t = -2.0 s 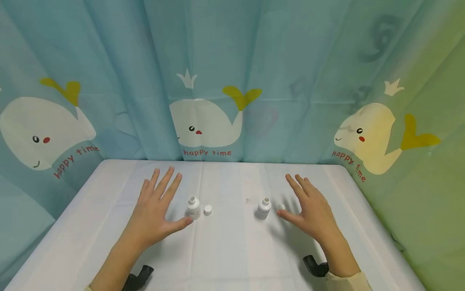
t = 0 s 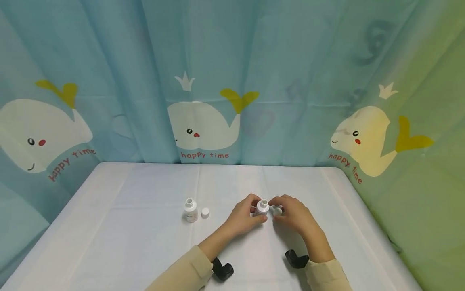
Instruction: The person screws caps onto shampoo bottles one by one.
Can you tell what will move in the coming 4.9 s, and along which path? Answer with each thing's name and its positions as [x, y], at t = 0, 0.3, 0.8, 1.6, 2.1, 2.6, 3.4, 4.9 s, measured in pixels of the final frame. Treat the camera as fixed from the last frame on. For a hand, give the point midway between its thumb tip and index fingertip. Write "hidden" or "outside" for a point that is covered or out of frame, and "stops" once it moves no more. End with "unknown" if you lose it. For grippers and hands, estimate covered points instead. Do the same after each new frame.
white bottle with gray text: [262, 209] [260, 210] [244, 210] [233, 220] [226, 213] [227, 218] stops
small white screw cap: [277, 211] [277, 212] [269, 207] [253, 213] [246, 201] [243, 209] [241, 213] [239, 211]
left hand: [264, 211] [263, 212] [249, 213] [237, 223] [231, 215] [234, 221] stops
right hand: [274, 212] [275, 213] [265, 209] [251, 215] [245, 205] [242, 212] [240, 215] [239, 213]

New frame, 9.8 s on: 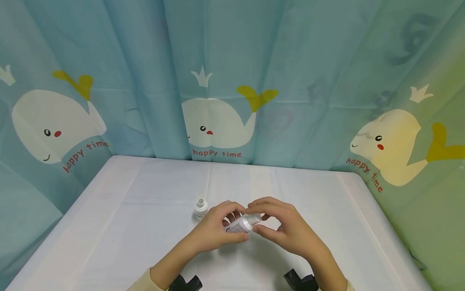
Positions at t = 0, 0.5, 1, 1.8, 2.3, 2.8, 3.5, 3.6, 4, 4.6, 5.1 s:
white bottle with gray text: [239, 226] [239, 225] [238, 225] [242, 220] [258, 216] [270, 213] stops
small white screw cap: [254, 219] [255, 217] [254, 219] [254, 211] [264, 210] [273, 205] stops
left hand: [248, 228] [249, 227] [248, 226] [248, 221] [260, 218] [272, 214] [274, 213] [272, 213] [247, 204] [203, 196] [204, 207]
right hand: [250, 222] [250, 222] [251, 222] [253, 213] [264, 217] [273, 212] [275, 211] [275, 210] [274, 196] [225, 211] [213, 214]

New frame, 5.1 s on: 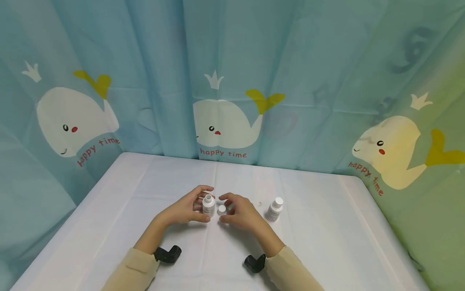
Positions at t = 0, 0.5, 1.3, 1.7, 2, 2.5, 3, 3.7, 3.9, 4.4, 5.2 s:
white bottle with blue label: [209, 206] [209, 204] [221, 206] [226, 210] [227, 214] stops
small white screw cap: [222, 210] [225, 211] [241, 204] [246, 200] [242, 203] [241, 207] stops
left hand: [211, 203] [208, 203] [222, 206] [227, 212] [228, 216] stops
right hand: [219, 210] [224, 212] [238, 205] [244, 202] [243, 204] [240, 207] [242, 210] [238, 208] stops

